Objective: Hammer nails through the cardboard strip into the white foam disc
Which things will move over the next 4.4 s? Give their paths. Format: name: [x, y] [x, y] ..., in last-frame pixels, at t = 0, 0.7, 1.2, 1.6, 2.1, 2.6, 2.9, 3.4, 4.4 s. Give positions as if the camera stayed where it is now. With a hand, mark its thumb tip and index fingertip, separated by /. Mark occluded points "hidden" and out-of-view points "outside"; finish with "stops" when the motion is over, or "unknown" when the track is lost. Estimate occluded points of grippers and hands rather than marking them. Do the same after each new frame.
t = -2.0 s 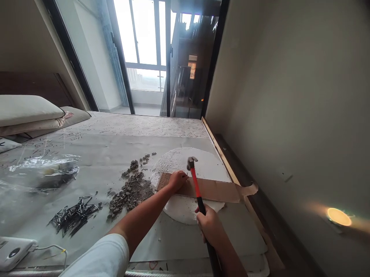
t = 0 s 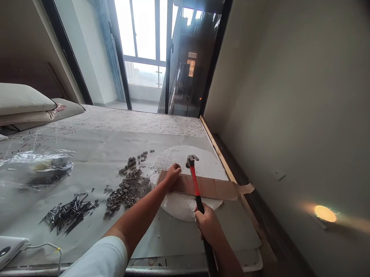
claw hammer with red and black handle: [199, 201] [201, 207] [204, 207] [209, 202] [213, 201] [210, 201] [209, 203] [203, 202] [202, 203]
small metal nail: hidden hidden [121, 222] [169, 180] [191, 174] [190, 175] [190, 177] [190, 176] hidden
left hand: [179, 171]/[181, 170] [131, 202]/[134, 200] [122, 222]/[122, 225] [172, 181]/[169, 184] [192, 173]/[191, 176] [191, 174]/[189, 177] [191, 175]/[189, 177] [190, 176]/[189, 179] [183, 172]/[184, 170]
right hand: [194, 213]/[195, 213] [196, 213]/[198, 212] [197, 213]/[199, 212] [203, 209]/[204, 208] [207, 207]/[208, 205] [205, 213]/[205, 210] [203, 213]/[203, 210] [199, 214]/[200, 214] [198, 214]/[199, 214]

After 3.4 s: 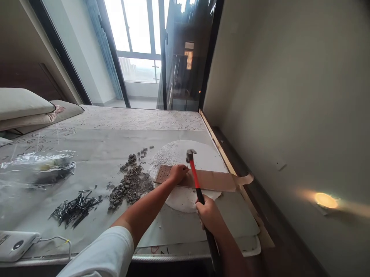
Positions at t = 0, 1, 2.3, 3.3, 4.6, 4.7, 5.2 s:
claw hammer with red and black handle: [199, 194] [199, 195] [199, 198] [205, 187] [206, 191] [204, 191] [203, 193]
small metal nail: hidden hidden [126, 220] [188, 167] [189, 169] stops
left hand: [188, 169]/[187, 172] [180, 166]/[182, 164] [123, 221]/[122, 222] [188, 166]/[187, 170] [189, 169]/[189, 171] stops
right hand: [195, 206]/[196, 205] [195, 206]/[196, 206] [192, 204]/[195, 202] [201, 198]/[202, 196] [203, 203]/[203, 201] [202, 204]/[202, 202] [198, 205]/[198, 203]

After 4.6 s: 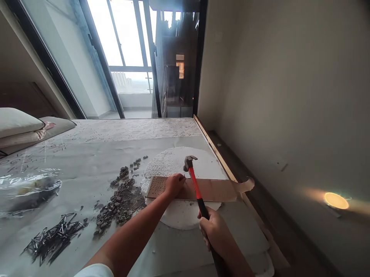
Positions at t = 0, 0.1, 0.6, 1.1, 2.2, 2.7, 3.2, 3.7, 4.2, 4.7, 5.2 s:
claw hammer with red and black handle: [202, 205] [200, 207] [199, 209] [197, 212] [195, 214] [194, 217] [202, 211] [210, 209] [208, 205] [202, 210] [205, 210]
small metal nail: hidden hidden hidden hidden hidden hidden [119, 228] [183, 180] [189, 178] stops
left hand: [185, 179]/[185, 181] [184, 179]/[184, 182] [184, 180]/[184, 182] [184, 180]/[184, 182] [168, 175]/[172, 172] [115, 249]/[114, 252] [120, 228]/[121, 229] [183, 179]/[182, 182] [190, 176]/[188, 181] stops
right hand: [199, 222]/[200, 219] [198, 223]/[199, 221] [194, 224]/[194, 222] [194, 225]/[195, 224] [190, 224]/[192, 225] [187, 227]/[190, 225] [195, 221]/[197, 218] [203, 215]/[205, 213] [204, 216]/[204, 214] [200, 222]/[200, 220] [199, 223]/[200, 222]

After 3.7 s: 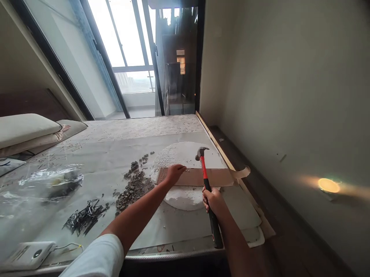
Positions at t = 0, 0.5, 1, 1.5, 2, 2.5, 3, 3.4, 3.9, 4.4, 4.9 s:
claw hammer with red and black handle: [208, 189] [206, 186] [202, 190] [204, 189] [199, 191] [203, 190] [200, 198] [195, 199] [188, 201] [196, 188] [206, 186]
small metal nail: hidden hidden hidden hidden hidden hidden hidden [127, 229] [132, 225] [128, 221] [180, 170]
left hand: [185, 167]/[185, 171] [192, 166]/[191, 170] [191, 167]/[191, 172] [191, 167]/[191, 172] [190, 169]/[191, 172] [183, 165]/[184, 165] [153, 172]/[154, 171] [131, 215]/[130, 216] [129, 229]/[132, 228] [129, 223]/[132, 221] [181, 172]/[182, 173]
right hand: [202, 193]/[204, 192] [203, 194]/[203, 192] [200, 198]/[200, 197] [199, 199]/[200, 198] [197, 200]/[198, 200] [197, 199]/[199, 200] [196, 204]/[198, 204] unknown

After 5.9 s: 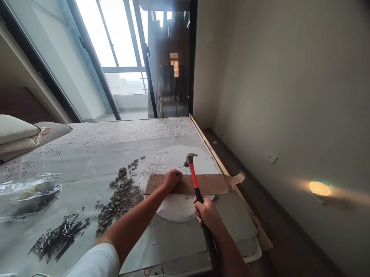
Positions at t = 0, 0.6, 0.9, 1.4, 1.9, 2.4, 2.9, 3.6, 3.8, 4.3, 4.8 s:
claw hammer with red and black handle: [199, 198] [198, 200] [196, 203] [192, 205] [196, 202] [192, 207] [194, 207] [193, 209] [184, 215] [161, 239] [159, 236]
left hand: [182, 175]/[183, 176] [183, 176]/[182, 178] [183, 177]/[183, 178] [183, 178]/[183, 180] [183, 178]/[183, 180] [182, 179]/[183, 181] [173, 174]/[173, 174] [157, 190]/[159, 187] [134, 215]/[138, 213] [118, 220]/[124, 216] [139, 214]/[146, 209]
right hand: [195, 206]/[195, 203] [194, 212]/[195, 211] [192, 214]/[193, 213] [190, 215]/[191, 214] [191, 215]/[192, 214] [189, 215]/[192, 216] [190, 218]/[192, 218] [188, 216]/[190, 217] [184, 225]/[185, 226] [171, 248]/[170, 241] [170, 218]/[172, 217]

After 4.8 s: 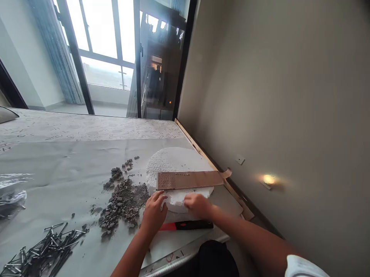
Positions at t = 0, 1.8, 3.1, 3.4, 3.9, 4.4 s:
left hand: [163, 204]/[168, 199] [167, 202]/[171, 199] [175, 201]/[175, 204] [175, 201]/[174, 203] [174, 198]/[172, 201] [172, 198]/[170, 199]

